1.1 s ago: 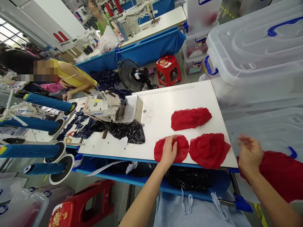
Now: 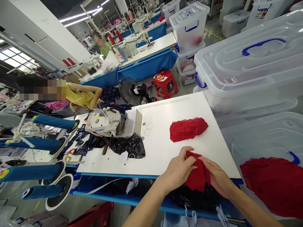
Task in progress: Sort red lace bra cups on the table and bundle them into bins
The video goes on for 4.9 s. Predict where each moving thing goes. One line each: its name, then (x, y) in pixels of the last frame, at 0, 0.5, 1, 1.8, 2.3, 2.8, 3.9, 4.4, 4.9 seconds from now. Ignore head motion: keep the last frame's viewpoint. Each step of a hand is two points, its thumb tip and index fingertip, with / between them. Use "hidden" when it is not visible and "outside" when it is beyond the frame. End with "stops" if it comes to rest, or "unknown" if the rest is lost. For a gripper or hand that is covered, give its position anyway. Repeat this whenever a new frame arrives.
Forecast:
stack of red lace bra cups: (197, 172) (197, 151) (197, 139) (293, 181) (282, 174) (298, 190) hidden hidden (195, 182)
left hand: (194, 166)/(197, 167) (192, 144)/(187, 147) (199, 131)/(194, 133) (285, 167)/(263, 154) (286, 188)/(264, 156) outside/(295, 178) (275, 195)/(244, 166) (157, 170)/(156, 165) (118, 163)/(121, 168)
right hand: (202, 158)/(194, 162) (205, 134)/(203, 135) (212, 146)/(211, 143) outside (291, 173)/(294, 176) outside/(286, 175) unknown

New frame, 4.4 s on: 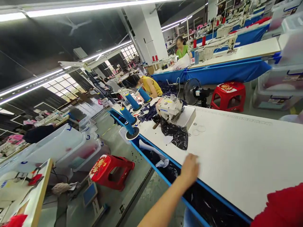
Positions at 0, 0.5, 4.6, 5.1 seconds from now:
left hand: (201, 163)/(201, 160) (168, 137)/(167, 142) unknown

